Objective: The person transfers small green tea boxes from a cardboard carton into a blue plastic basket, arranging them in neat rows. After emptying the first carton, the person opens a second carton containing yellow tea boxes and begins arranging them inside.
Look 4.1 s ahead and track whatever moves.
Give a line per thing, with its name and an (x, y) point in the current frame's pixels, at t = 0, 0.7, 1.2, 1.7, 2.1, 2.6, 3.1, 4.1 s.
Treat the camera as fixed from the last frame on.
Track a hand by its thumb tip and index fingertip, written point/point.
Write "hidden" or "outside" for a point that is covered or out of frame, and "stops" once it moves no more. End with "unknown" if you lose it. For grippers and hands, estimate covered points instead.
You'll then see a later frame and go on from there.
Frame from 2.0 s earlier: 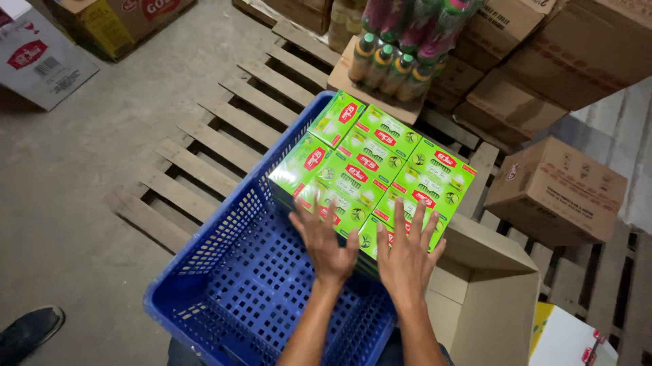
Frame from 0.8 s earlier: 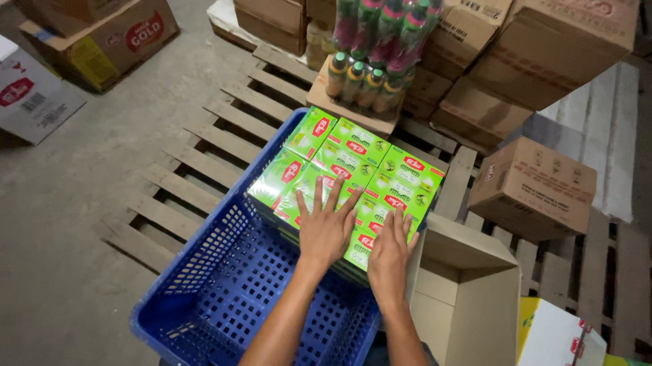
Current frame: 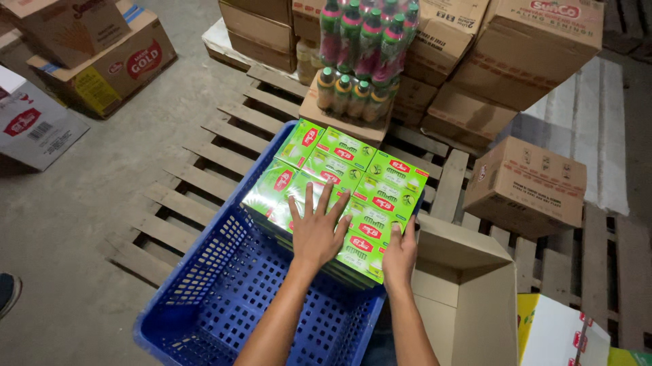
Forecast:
empty brown cardboard carton: (455, 293) (455, 293) (441, 301) (438, 297) (438, 295) (441, 298) (440, 296) (431, 286)
left hand: (351, 217)/(349, 193) (400, 261)/(408, 231) (413, 317)/(426, 304) (419, 315)/(429, 299) (424, 319)/(429, 307) (416, 326)/(417, 309) (414, 326)/(415, 309) (403, 336)/(399, 307)
right hand: (395, 227)/(413, 215) (440, 293)/(441, 279) outside outside outside outside outside outside

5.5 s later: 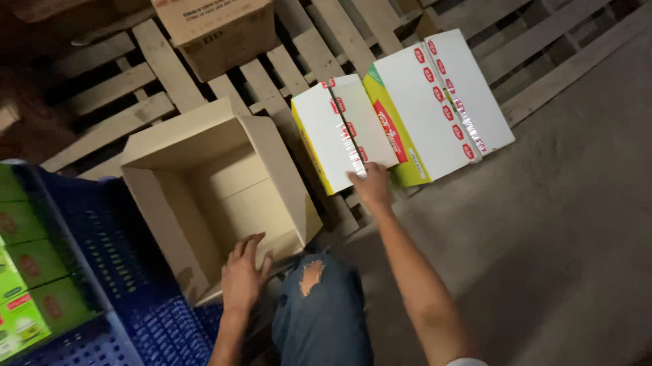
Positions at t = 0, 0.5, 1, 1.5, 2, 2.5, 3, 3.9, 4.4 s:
small white carton of yellow tea boxes: (342, 132) (342, 134) (339, 131) (338, 134) (352, 133) (288, 107) (215, 237) (223, 248) (201, 268)
left hand: (271, 255)/(264, 236) (298, 227)/(274, 195) (315, 176)/(285, 154) (306, 176)/(303, 173) (309, 166)/(305, 159) (267, 253)/(228, 211) (294, 351)/(245, 339) (261, 363)/outside outside
right hand: (348, 172)/(364, 166) (318, 201)/(314, 179) (365, 161)/(372, 135) (384, 143)/(388, 143) (416, 138)/(416, 135) (407, 63)/(412, 51) (251, 143)/(249, 124) (260, 138)/(280, 112) (235, 190)/(238, 167)

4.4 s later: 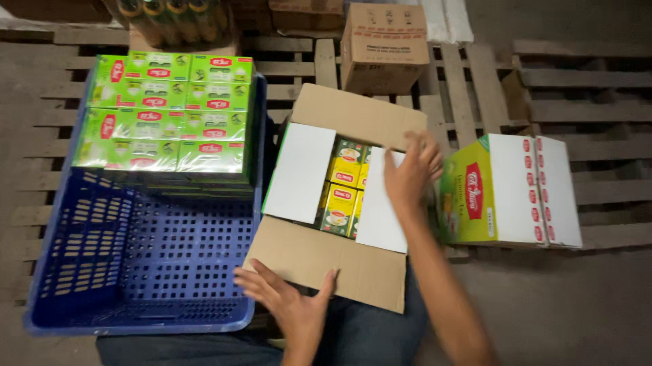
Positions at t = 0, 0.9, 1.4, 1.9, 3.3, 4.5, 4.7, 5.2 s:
small white carton of yellow tea boxes: (339, 188) (350, 185) (356, 181) (348, 172) (339, 173) (345, 167) (347, 173) (358, 164)
left hand: (335, 273)/(252, 265) (326, 220)/(276, 163) (333, 210)/(280, 164) (325, 205)/(273, 163) (237, 194)/(225, 174) (247, 198)/(244, 164) (255, 201)/(252, 172) (248, 188)/(244, 156)
right hand: (389, 152)/(405, 137) (360, 210)/(413, 167) (384, 196)/(413, 156) (381, 184)/(406, 143) (451, 178)/(465, 171) (412, 175)/(406, 187) (411, 179)/(406, 188) (424, 181)/(415, 187)

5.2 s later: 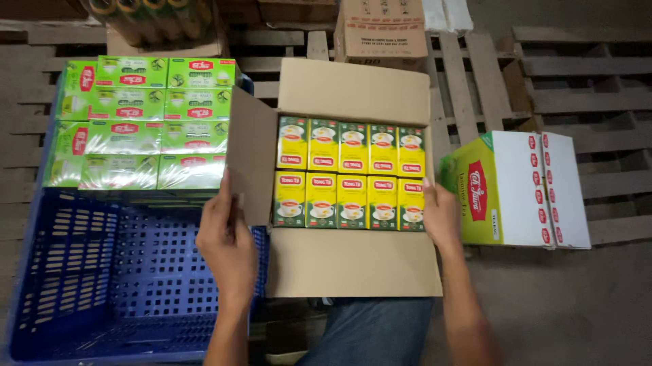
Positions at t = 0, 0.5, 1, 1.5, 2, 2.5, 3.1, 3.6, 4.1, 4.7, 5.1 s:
small white carton of yellow tea boxes: (351, 173) (343, 178) (349, 179) (361, 184) (345, 186) (343, 178) (334, 182) (340, 180) (336, 181) stops
left hand: (231, 206)/(224, 172) (222, 209)/(210, 176) (294, 212)/(254, 184) (287, 208)/(269, 178) (275, 215)/(268, 191) (266, 215)/(256, 176) (259, 218)/(252, 181) (266, 215)/(259, 180) (263, 214)/(256, 180) (268, 208)/(253, 180) (267, 234)/(251, 207)
right hand: (424, 186)/(415, 192) (408, 188)/(400, 194) (414, 190)/(404, 201) (431, 191)/(421, 203) (414, 191)/(408, 198) (413, 184)/(403, 196) (402, 190)/(398, 198) (408, 185)/(401, 198) (401, 185)/(397, 198) (402, 182)/(416, 182) (398, 201)/(419, 184)

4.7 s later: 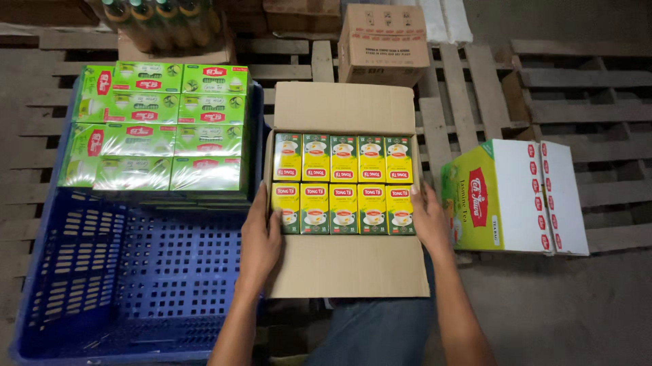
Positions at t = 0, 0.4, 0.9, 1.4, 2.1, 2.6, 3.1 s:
small white carton of yellow tea boxes: (343, 184) (342, 184) (339, 184) (345, 169) (344, 176) stops
left hand: (277, 210)/(264, 182) (276, 235)/(261, 209) (284, 256)/(267, 223) (290, 253)/(275, 219) (291, 236)/(263, 206) (293, 238)/(256, 206) (292, 235)/(256, 206)
right hand: (408, 186)/(420, 187) (404, 205)/(424, 189) (389, 216)/(417, 183) (387, 216)/(391, 198) (373, 208)/(386, 187) (357, 224)/(378, 181) (355, 218)/(384, 177)

